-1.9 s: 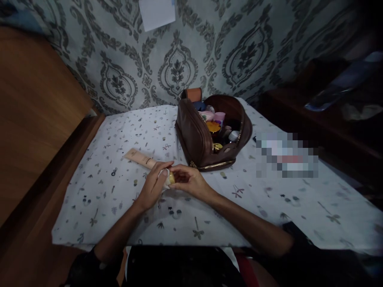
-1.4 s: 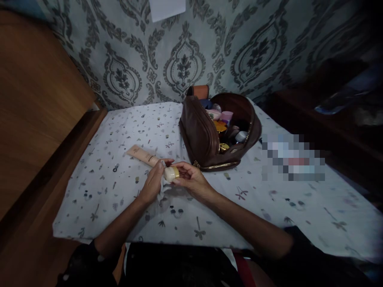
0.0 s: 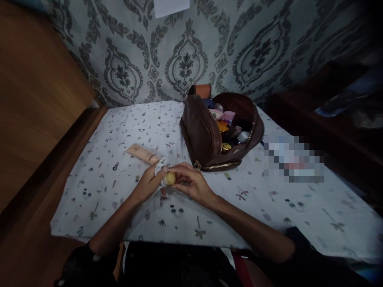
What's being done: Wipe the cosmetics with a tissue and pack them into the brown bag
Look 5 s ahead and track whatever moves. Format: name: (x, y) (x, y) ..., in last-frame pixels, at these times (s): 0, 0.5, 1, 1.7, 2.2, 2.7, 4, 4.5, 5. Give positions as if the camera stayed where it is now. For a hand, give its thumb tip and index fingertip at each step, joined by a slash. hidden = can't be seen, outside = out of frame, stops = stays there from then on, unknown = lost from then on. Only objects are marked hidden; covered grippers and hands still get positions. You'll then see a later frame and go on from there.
small yellow cosmetic jar: (170, 179) (172, 176) (171, 173) (175, 181) (171, 181) (218, 148) (227, 134) stops
white tissue: (161, 173) (163, 172) (158, 170) (173, 173) (164, 176) (166, 175) hidden hidden (163, 170)
left hand: (169, 167)/(169, 172) (168, 167)/(168, 172) (164, 165)/(165, 164) (172, 175)/(175, 165) (167, 165)/(168, 165) (176, 164)/(172, 167) unknown
right hand: (171, 186)/(169, 171) (170, 185)/(170, 171) (169, 182)/(170, 170) (172, 183)/(171, 178) (169, 189)/(168, 173) (215, 154)/(215, 132) (235, 137)/(227, 133) (233, 138)/(228, 135) (230, 132)/(224, 128)

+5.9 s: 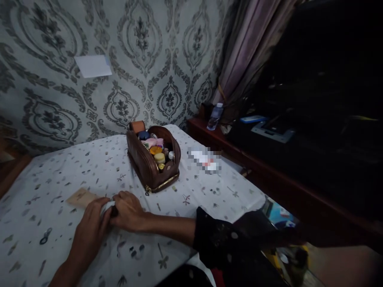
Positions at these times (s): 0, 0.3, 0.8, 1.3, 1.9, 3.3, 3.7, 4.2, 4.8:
beige cosmetic tube: (90, 200) (89, 202) (95, 207) (92, 206) (100, 206) (101, 212) (90, 216) (101, 212) (92, 210)
white tissue: (108, 206) (103, 210) (112, 208) (106, 211) (72, 210) (83, 218) (109, 215) (79, 214) (107, 214)
left hand: (110, 210)/(109, 202) (105, 213)/(105, 202) (111, 217)/(118, 209) (99, 216)/(106, 206) (72, 209)/(77, 202) (78, 225)/(86, 210) (102, 220)/(110, 207) (72, 222)/(80, 206) (102, 225)/(110, 209)
right hand: (109, 219)/(111, 204) (105, 219)/(109, 205) (115, 215)/(116, 210) (111, 218)/(113, 211) (115, 213)/(111, 200) (111, 210)/(109, 205) (116, 217)/(109, 211) (114, 216)/(110, 208) (116, 214)/(109, 207)

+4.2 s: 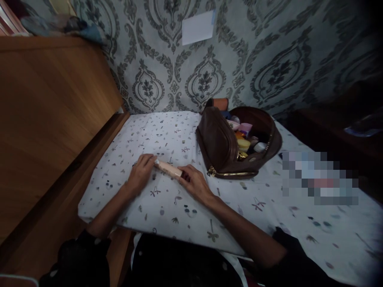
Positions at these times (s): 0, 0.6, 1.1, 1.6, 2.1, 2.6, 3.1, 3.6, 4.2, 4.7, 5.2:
beige cosmetic tube: (168, 169) (162, 164) (169, 168) (164, 163) (167, 165) (166, 163) (167, 165) (171, 167) (164, 160) (169, 163) (174, 158)
white tissue: (156, 162) (176, 172) (157, 160) (180, 175) (152, 155) (183, 173) (148, 156) (165, 160) (179, 169) (156, 149) (162, 148)
left hand: (152, 164)/(158, 157) (170, 178)/(178, 169) (152, 161)/(159, 154) (174, 176)/(181, 169) (150, 156)/(154, 153) (175, 175)/(180, 172) (148, 158)/(151, 155) (160, 165)/(166, 157) (171, 170)/(179, 162) (153, 152)/(157, 141) (162, 153)/(164, 142)
right hand: (178, 177)/(176, 169) (180, 176)/(175, 168) (179, 176)/(176, 168) (180, 177)/(177, 170) (180, 173)/(178, 169) (182, 177)/(177, 167) (181, 174)/(178, 167) (179, 170)/(178, 171) (182, 166)/(179, 167) (180, 168)/(177, 169) (185, 166)/(182, 167)

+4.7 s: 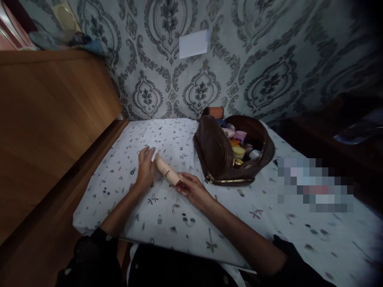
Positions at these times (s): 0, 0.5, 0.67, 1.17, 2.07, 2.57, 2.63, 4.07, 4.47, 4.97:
beige cosmetic tube: (167, 171) (171, 165) (167, 164) (170, 156) (166, 173) (185, 167) (185, 167) (196, 169) (272, 127) (250, 127)
white tissue: (154, 155) (160, 155) (145, 147) (166, 167) (152, 158) (174, 172) (174, 176) (172, 199) (171, 183) (168, 183)
left hand: (152, 159)/(156, 148) (160, 160)/(162, 149) (151, 146)/(151, 148) (172, 163)/(172, 171) (159, 146)/(162, 154) (174, 175)/(178, 165) (172, 180)/(177, 169) (183, 182)/(177, 190) (179, 172)/(171, 179) (176, 173)/(169, 178)
right hand: (178, 175)/(175, 176) (182, 173)/(180, 174) (181, 175)/(177, 173) (181, 175)/(177, 167) (171, 187)/(165, 182) (176, 182)/(173, 172) (178, 180)/(176, 171) (192, 194)/(187, 170) (262, 135)/(258, 130) (248, 129)/(248, 122)

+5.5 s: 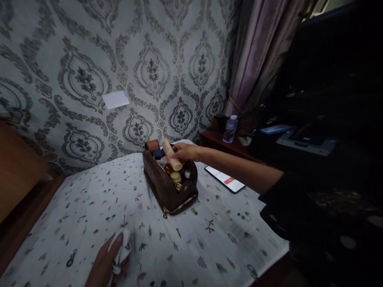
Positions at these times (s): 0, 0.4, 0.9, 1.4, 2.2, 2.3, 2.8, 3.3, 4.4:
beige cosmetic tube: (172, 156) (169, 160) (170, 162) (170, 162) (166, 161) (165, 161) (166, 161) (171, 164) (171, 164)
white tissue: (122, 250) (122, 250) (124, 250) (123, 250) (123, 250) (124, 250) (125, 250) (103, 223) (86, 223)
left hand: (124, 230)/(117, 236) (120, 230)/(117, 235) (122, 232)/(118, 235) (124, 230)/(121, 235) (128, 231)/(122, 234) (130, 231)/(129, 236) (131, 233)/(129, 234) (98, 220)/(97, 217) (101, 190)/(99, 184)
right hand: (170, 159)/(169, 156) (171, 160)/(165, 154) (169, 167)/(168, 160) (172, 168)/(167, 161) (174, 176)/(162, 163) (178, 176)/(161, 160) (178, 180)/(169, 173) (185, 153)/(183, 152) (172, 140)/(171, 148)

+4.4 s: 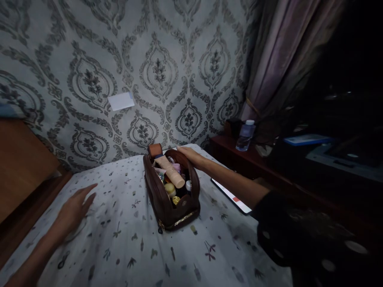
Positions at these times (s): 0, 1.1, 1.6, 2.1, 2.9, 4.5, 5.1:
white tissue: (75, 229) (66, 230) stops
left hand: (96, 193)/(97, 186) (151, 147)/(150, 138) (156, 148)/(159, 144) (155, 159)/(161, 152) (146, 158)/(151, 155) unknown
right hand: (174, 146)/(172, 154) (160, 138)/(161, 136) (163, 143)/(164, 144) (172, 153)/(169, 150) (152, 188)/(154, 161) (150, 186)/(153, 162) (154, 178)/(160, 161)

